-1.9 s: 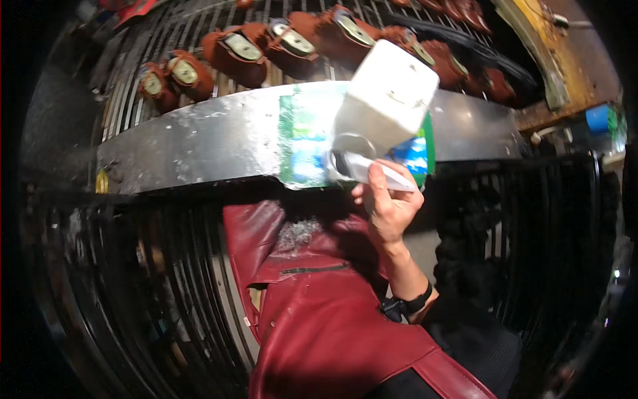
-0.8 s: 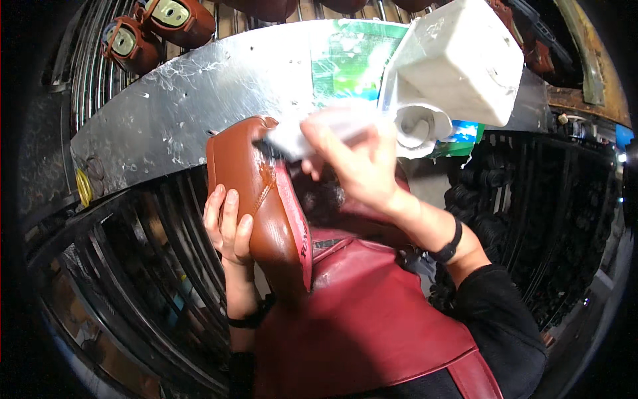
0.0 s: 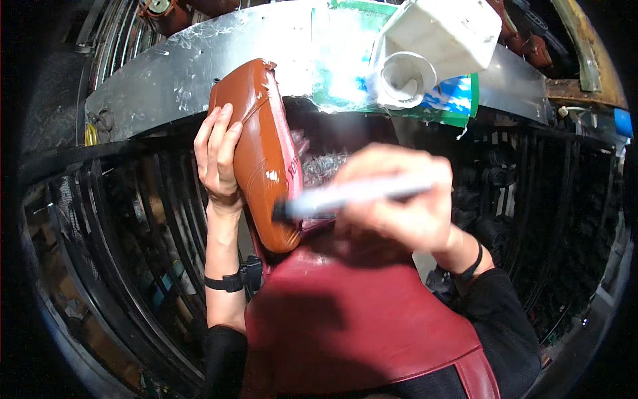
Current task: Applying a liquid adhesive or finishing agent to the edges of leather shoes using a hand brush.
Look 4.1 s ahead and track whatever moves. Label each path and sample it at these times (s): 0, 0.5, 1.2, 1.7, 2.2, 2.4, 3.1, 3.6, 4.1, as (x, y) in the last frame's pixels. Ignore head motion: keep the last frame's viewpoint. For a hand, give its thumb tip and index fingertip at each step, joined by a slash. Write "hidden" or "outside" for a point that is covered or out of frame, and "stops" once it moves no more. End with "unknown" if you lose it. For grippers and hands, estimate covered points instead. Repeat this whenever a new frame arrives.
white-handled brush with black bristles: (349, 196) (387, 205) (405, 74) (406, 76) (352, 196) (371, 193) (468, 113) outside (381, 63)
brown leather shoe with pink underside: (257, 152) (263, 131) (213, 25) (282, 143) (264, 137) (259, 125) (234, 97) (242, 97) (172, 69)
left hand: (253, 141)/(237, 122) (249, 117)/(231, 74) (207, 87)/(182, 42) (245, 181)/(243, 133) (222, 134)/(241, 108) (217, 120)/(237, 96) (268, 101)/(242, 66) (215, 111)/(241, 76) (122, 71)/(134, 62)
right hand: (349, 206)/(337, 188) (376, 227)/(370, 193) (404, 70)/(401, 69) (438, 65)/(421, 72) (345, 205)/(343, 193) (360, 203)/(357, 189) (472, 197)/(418, 87) outside/(344, 3) (405, 62)/(388, 61)

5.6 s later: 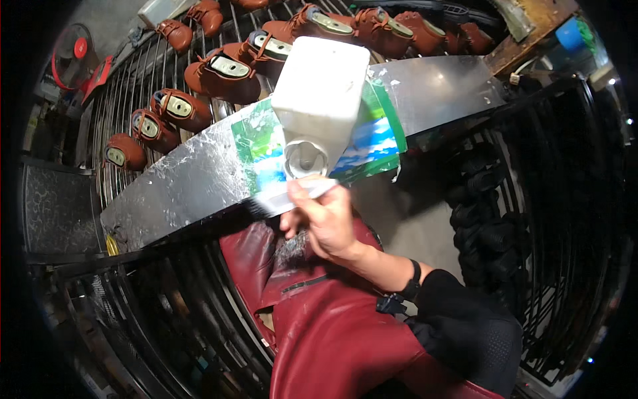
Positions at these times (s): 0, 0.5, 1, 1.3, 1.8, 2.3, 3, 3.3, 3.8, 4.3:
white-handled brush with black bristles: (293, 197) (305, 172) (311, 172) (244, 203) (227, 177) (274, 300) (213, 249) (188, 159) (322, 163) (271, 183)
brown leather shoe with pink underside: hidden (138, 364) (201, 253) (222, 239) (220, 244) (220, 246) (201, 220) (174, 174) (205, 211) (239, 244)
right hand: (295, 187)/(289, 192) (302, 172)/(306, 167) (314, 160)/(309, 170) (251, 190)/(250, 198) (221, 172)/(226, 177) (275, 307)/(258, 294) (218, 266)/(199, 245) (194, 179)/(176, 160) (314, 158)/(317, 157) (283, 166)/(277, 177)

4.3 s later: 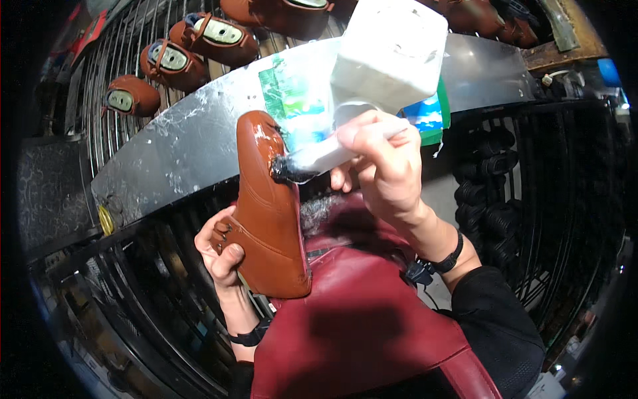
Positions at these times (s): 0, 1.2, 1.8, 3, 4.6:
white-handled brush with black bristles: (334, 150) (307, 235) (284, 84) hidden hidden
brown leather shoe with pink underside: (267, 214) (215, 212) (226, 195) hidden hidden
left hand: (237, 246)/(234, 207) (219, 187)/(206, 151) (227, 178)/(205, 148) (136, 74)/(128, 79) (483, 309)/(477, 308)
right hand: (353, 131)/(342, 142) (296, 251)/(225, 214) (272, 99)/(281, 110) (434, 320)/(435, 319) (464, 313)/(458, 322)

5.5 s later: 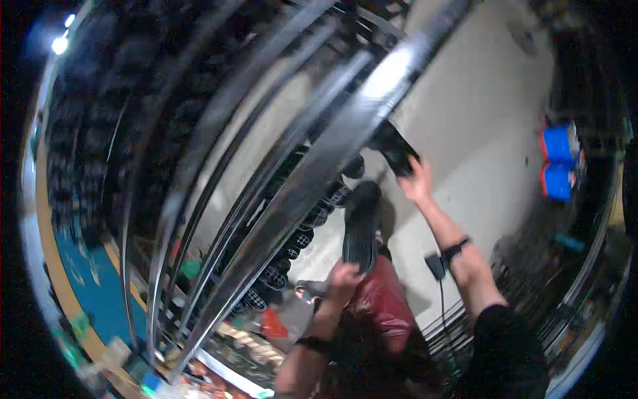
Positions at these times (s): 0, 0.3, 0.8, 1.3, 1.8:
black rubber sole: (361, 227) (313, 339) outside (221, 395) (219, 394)
black rubber sole: (393, 148) (414, 259) (236, 377) (205, 386) (192, 385)
left hand: (353, 268)/(357, 266) (307, 369)/(301, 346) outside (214, 393)/(226, 391) (221, 397)/(226, 395)
right hand: (399, 174)/(408, 154) (431, 274)/(434, 264) (255, 391)/(232, 377) (205, 382)/(196, 379) (195, 387)/(187, 380)

